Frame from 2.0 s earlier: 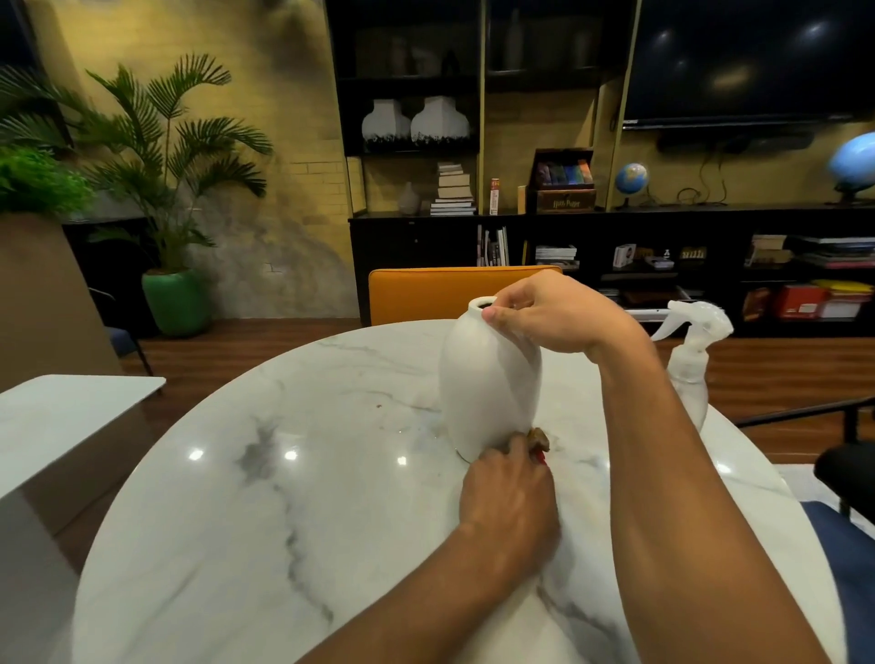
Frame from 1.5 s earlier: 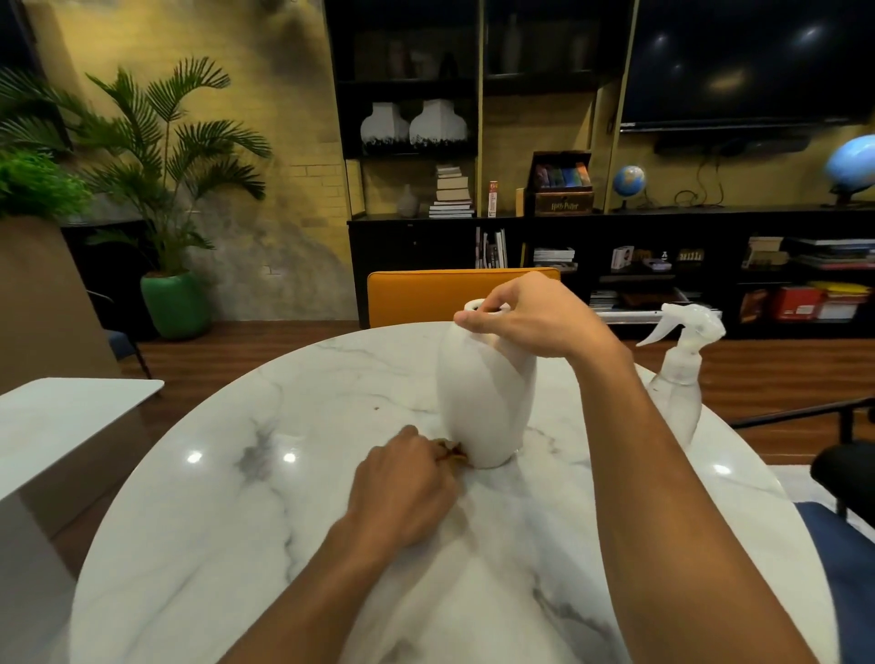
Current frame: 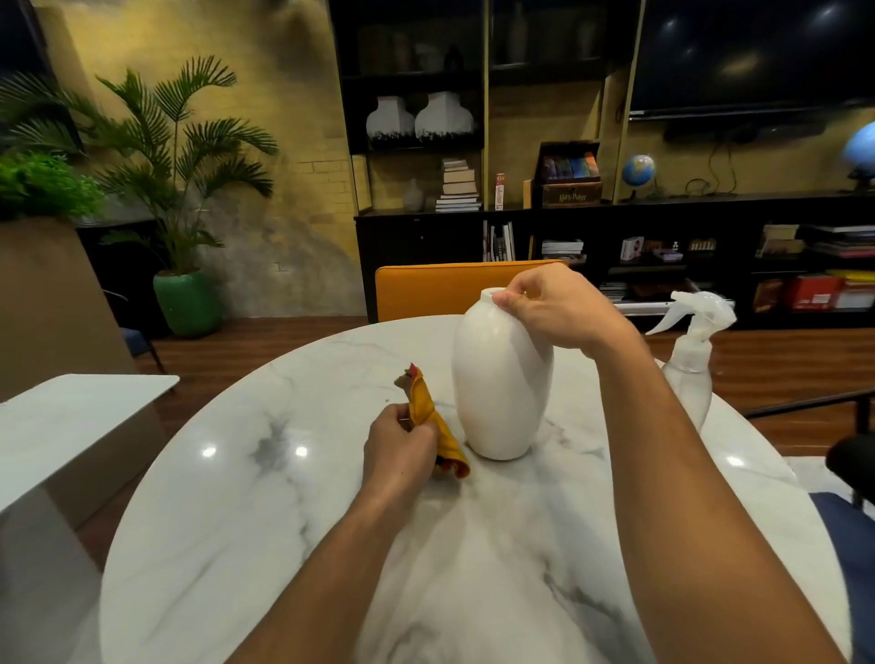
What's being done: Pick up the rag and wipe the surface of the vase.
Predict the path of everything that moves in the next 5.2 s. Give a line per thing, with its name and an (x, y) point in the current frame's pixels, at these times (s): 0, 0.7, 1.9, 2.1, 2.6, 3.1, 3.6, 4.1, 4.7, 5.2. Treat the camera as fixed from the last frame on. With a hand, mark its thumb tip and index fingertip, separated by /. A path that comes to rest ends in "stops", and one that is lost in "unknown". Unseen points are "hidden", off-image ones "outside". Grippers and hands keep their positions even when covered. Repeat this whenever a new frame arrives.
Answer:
multicolored rag: (431, 422) (465, 435) (459, 395) (465, 328) (447, 389) (446, 351) (474, 324) (436, 397) (456, 319) (521, 289)
left hand: (432, 429)/(432, 414) (489, 450)/(464, 434) (459, 381)/(457, 371) (466, 347)/(459, 319) (447, 360)/(461, 362) (436, 359)/(432, 317) (475, 362)/(474, 316) (433, 374)/(448, 371) (453, 347)/(460, 309) (501, 295)/(525, 276)
right hand: (493, 288)/(494, 309) (526, 277)/(529, 298) (510, 283)/(508, 300) (503, 288)/(495, 299) (500, 299)/(490, 313) (458, 302)/(485, 309) (487, 310)/(477, 319) (497, 304)/(483, 306) (491, 354)/(495, 304) (514, 319)/(535, 241)

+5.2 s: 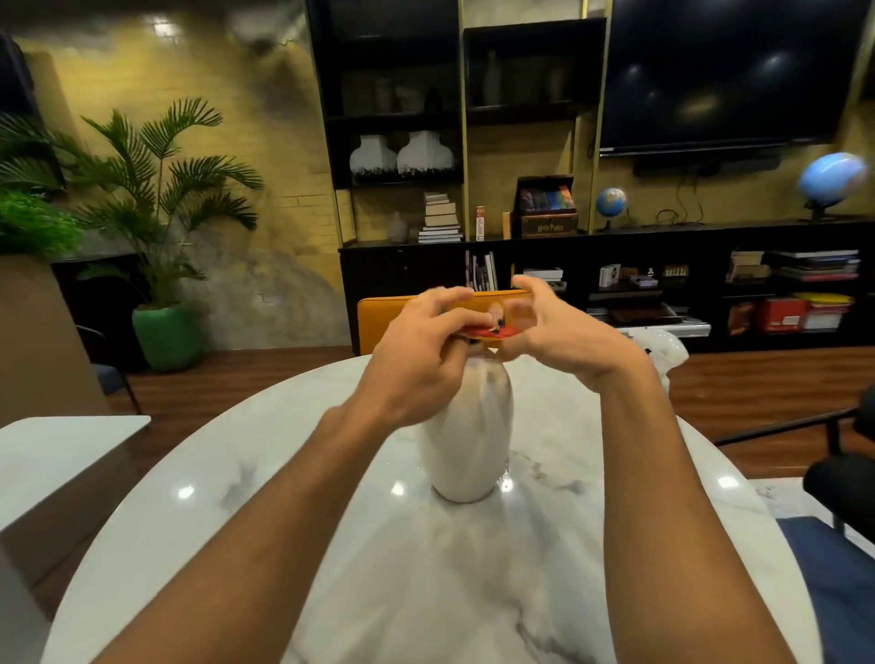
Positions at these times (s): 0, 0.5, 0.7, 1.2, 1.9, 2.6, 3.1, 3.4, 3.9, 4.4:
multicolored rag: (487, 329) (445, 349) (443, 344) (448, 356) (453, 367) (449, 372) (438, 328) (391, 305) (458, 390) (468, 395)
left hand: (467, 335)/(490, 316) (428, 335)/(445, 313) (430, 299)/(432, 307) (456, 324)/(457, 300) (463, 345)/(468, 331) (458, 350)/(468, 330) (427, 303)/(433, 305) (359, 287)/(381, 286) (446, 380)/(446, 356) (459, 415)/(465, 387)
right hand: (481, 358)/(501, 281) (463, 343)/(488, 312) (466, 347)/(486, 302) (452, 353)/(457, 316) (469, 353)/(464, 332) (462, 357)/(463, 328) (475, 287)/(468, 288) (497, 250)/(487, 246) (552, 353)/(513, 359) (557, 352)/(517, 353)

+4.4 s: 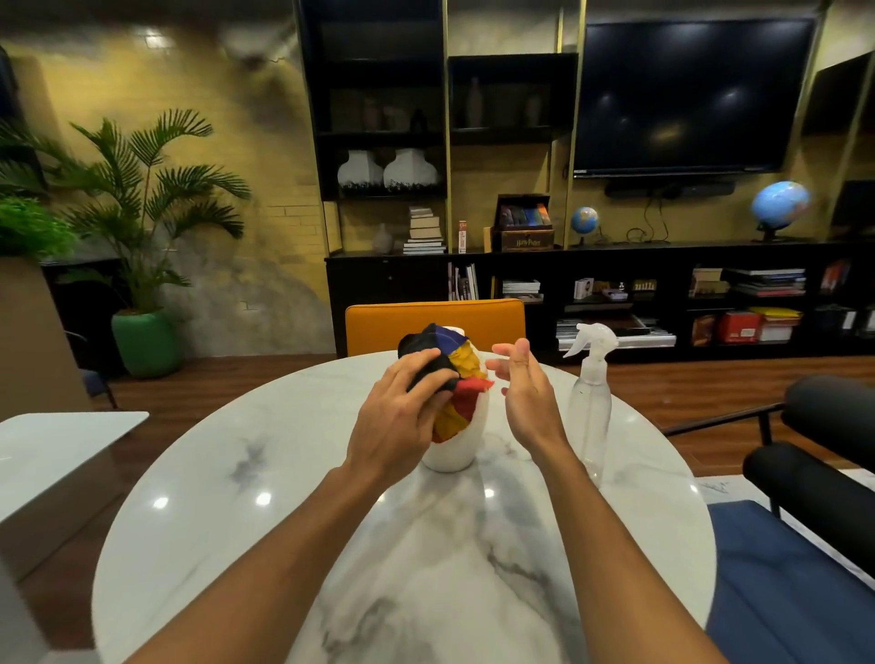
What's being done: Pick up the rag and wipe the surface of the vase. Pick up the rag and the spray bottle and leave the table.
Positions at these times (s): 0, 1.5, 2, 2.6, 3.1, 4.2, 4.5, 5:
multicolored rag: (451, 376) (384, 371) (426, 406) (371, 265) (83, 107) outside outside outside
clear spray bottle: (591, 403) (591, 403) (589, 412) (495, 227) (231, 86) outside outside outside
left hand: (444, 391)/(448, 371) (345, 343)/(372, 342) (392, 378)/(430, 371) (334, 239)/(378, 240) (31, 71)/(96, 92) outside outside outside
right hand: (522, 341)/(491, 345) (616, 380)/(601, 379) (557, 417)/(590, 401) (466, 245)/(480, 235) (193, 87)/(221, 99) outside outside outside

